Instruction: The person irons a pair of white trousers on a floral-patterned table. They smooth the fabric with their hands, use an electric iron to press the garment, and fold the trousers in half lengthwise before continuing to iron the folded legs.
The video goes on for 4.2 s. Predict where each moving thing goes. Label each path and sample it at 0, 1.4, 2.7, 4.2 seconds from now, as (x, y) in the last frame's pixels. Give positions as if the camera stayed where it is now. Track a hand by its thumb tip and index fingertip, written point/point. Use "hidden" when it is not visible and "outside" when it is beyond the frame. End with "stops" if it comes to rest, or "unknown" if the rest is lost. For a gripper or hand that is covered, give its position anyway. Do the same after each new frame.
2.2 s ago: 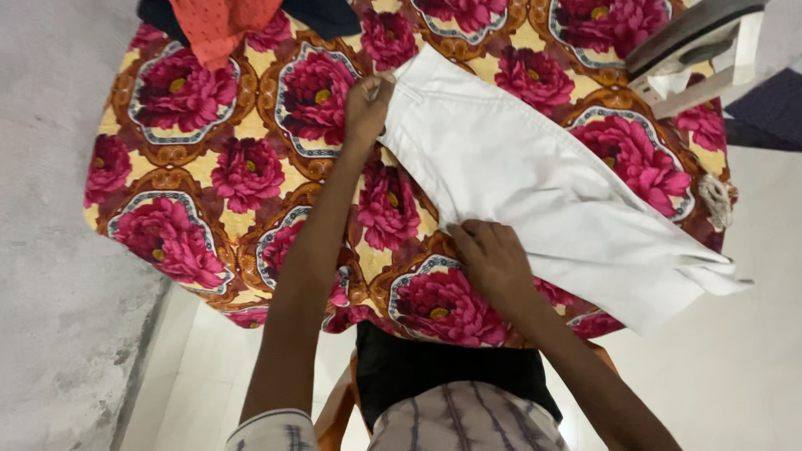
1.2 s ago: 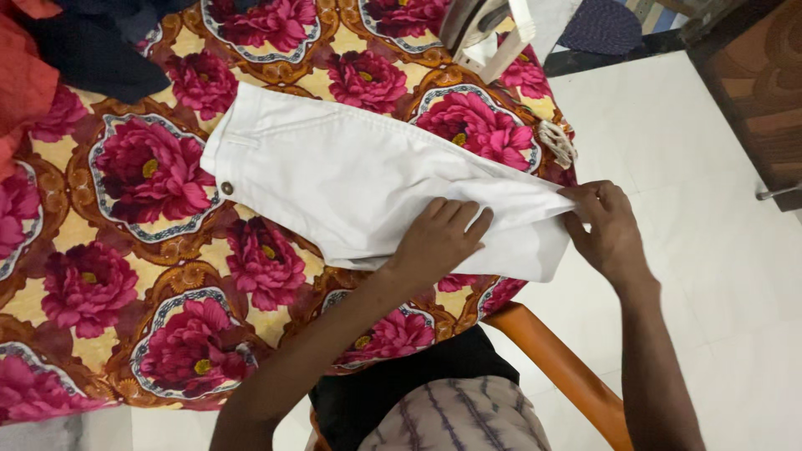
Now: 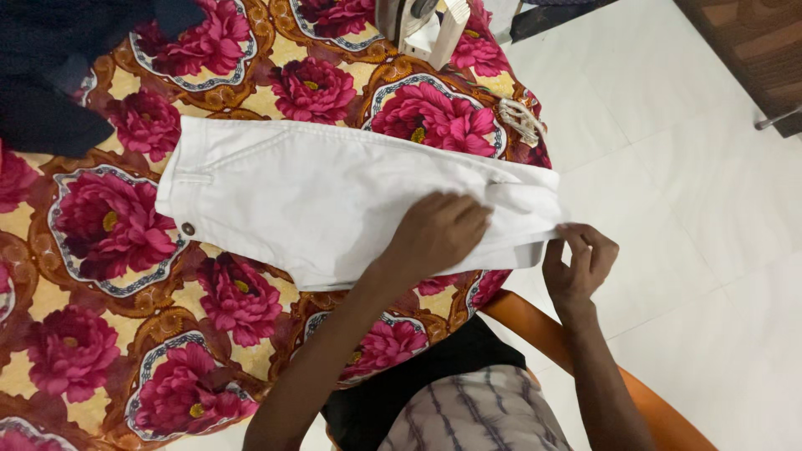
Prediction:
left hand: (483, 227)/(486, 211) (516, 171)/(508, 169) (508, 190)/(508, 165) (463, 281)/(469, 265)
right hand: (560, 230)/(562, 227) (544, 218)/(558, 199) (538, 211)/(545, 203) (542, 209)/(550, 174)

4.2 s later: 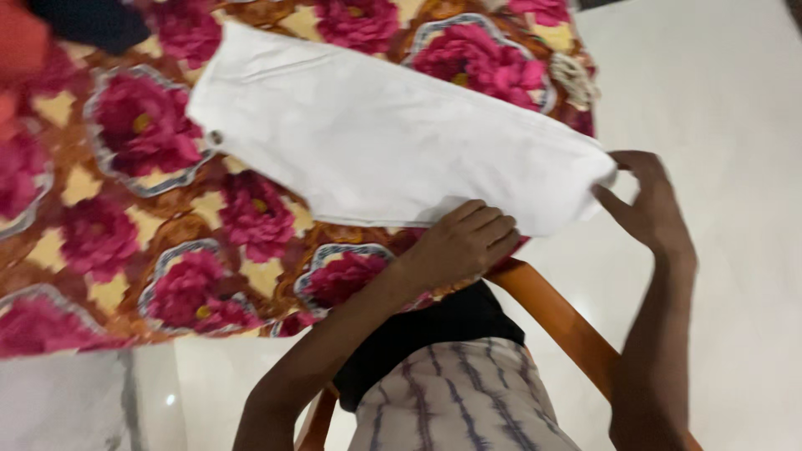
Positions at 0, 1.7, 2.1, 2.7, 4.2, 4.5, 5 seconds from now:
white trousers: (395, 144) (406, 87) (373, 85) (322, 41) (384, 163) stops
right hand: (597, 190)/(615, 153) (502, 219)/(492, 184) (618, 199)/(615, 185) (677, 29)/(663, 18) (537, 164)/(529, 124) (412, 113)/(402, 89) (426, 88)/(422, 80)

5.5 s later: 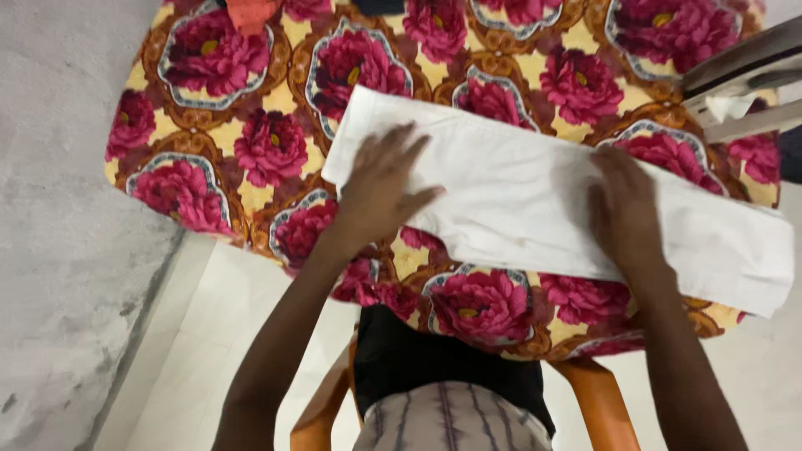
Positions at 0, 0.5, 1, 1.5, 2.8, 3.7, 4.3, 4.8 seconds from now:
white trousers: (541, 203) (540, 207) (538, 204) (540, 203) (542, 206) (543, 213) (524, 201) (518, 211)
left hand: (430, 181)/(410, 129) (438, 237)/(423, 160) (536, 264)/(542, 204) (535, 272)/(546, 211) (538, 273)/(552, 213) (540, 273)/(553, 213) (546, 268)/(559, 214) (642, 296)/(660, 280)
right hand: (588, 190)/(590, 158) (536, 246)/(571, 186) (652, 229)/(670, 194) (787, 237)/outside (787, 263)/outside outside (771, 282)/(769, 280) (752, 304)/(753, 300)

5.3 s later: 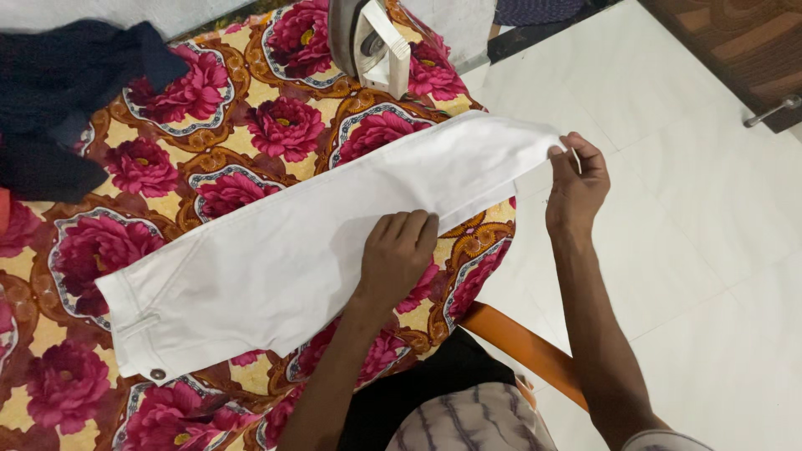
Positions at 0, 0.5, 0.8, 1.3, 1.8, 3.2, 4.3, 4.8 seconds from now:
white trousers: (316, 251) (327, 250) (326, 246) (328, 247) (322, 245) (333, 252) (328, 255) (325, 255)
left hand: (424, 238)/(430, 219) (437, 241)/(433, 220) (420, 247)/(400, 198) (428, 260)/(411, 203) (422, 253)/(411, 206) (384, 158)/(378, 155) (385, 196)/(353, 146) (403, 269)/(356, 180)
right hand: (557, 152)/(568, 143) (546, 172)/(549, 161) (495, 135)/(490, 117) (497, 114)/(491, 103) (442, 193)/(449, 141) (538, 177)/(547, 167) (438, 206)/(462, 152) (408, 210)/(423, 145)

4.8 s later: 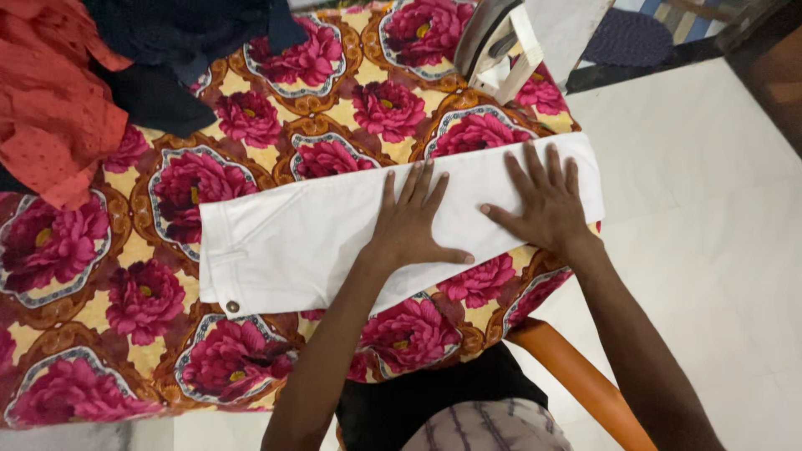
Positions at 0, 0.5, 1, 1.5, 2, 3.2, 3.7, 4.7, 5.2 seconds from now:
electric iron: (499, 48) (499, 48) (547, 0) (772, 16) hidden (512, 215) (482, 203) (509, 195) (519, 180)
right hand: (485, 208)/(511, 150) (513, 95)/(560, 57) (556, 34)/(569, 22) (576, 123)/(587, 105) (448, 312)/(444, 296) (490, 183)/(505, 187) (507, 199)/(504, 150) (525, 191)/(526, 138) (537, 172)/(538, 114)

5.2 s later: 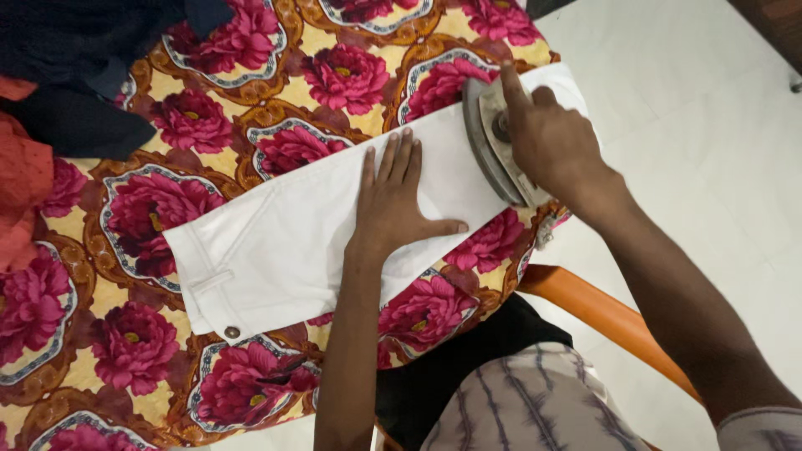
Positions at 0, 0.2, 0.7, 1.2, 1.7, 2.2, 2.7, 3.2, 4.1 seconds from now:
white trousers: (378, 213) (378, 210) (380, 207) (374, 217) (367, 208) (366, 202) (368, 205) (391, 205) (401, 210)
electric iron: (508, 142) (529, 157) (532, 132) (559, 164) (568, 160) (586, 115) (569, 110) (545, 159) (491, 163)
left hand: (467, 231)/(410, 137) (467, 231)/(409, 138) (465, 235)/(410, 140) (508, 192)/(469, 108) (516, 191)/(479, 104) (512, 189)/(477, 100) (505, 196)/(475, 107) (423, 166)/(409, 126) (399, 142)/(396, 135)
right hand: (521, 126)/(514, 61) (542, 143)/(536, 80) (543, 118)/(541, 57) (572, 154)/(573, 92) (586, 159)/(594, 94) (608, 86)/(612, 39) (575, 91)/(573, 41) (546, 140)/(535, 91) (501, 153)/(474, 111)

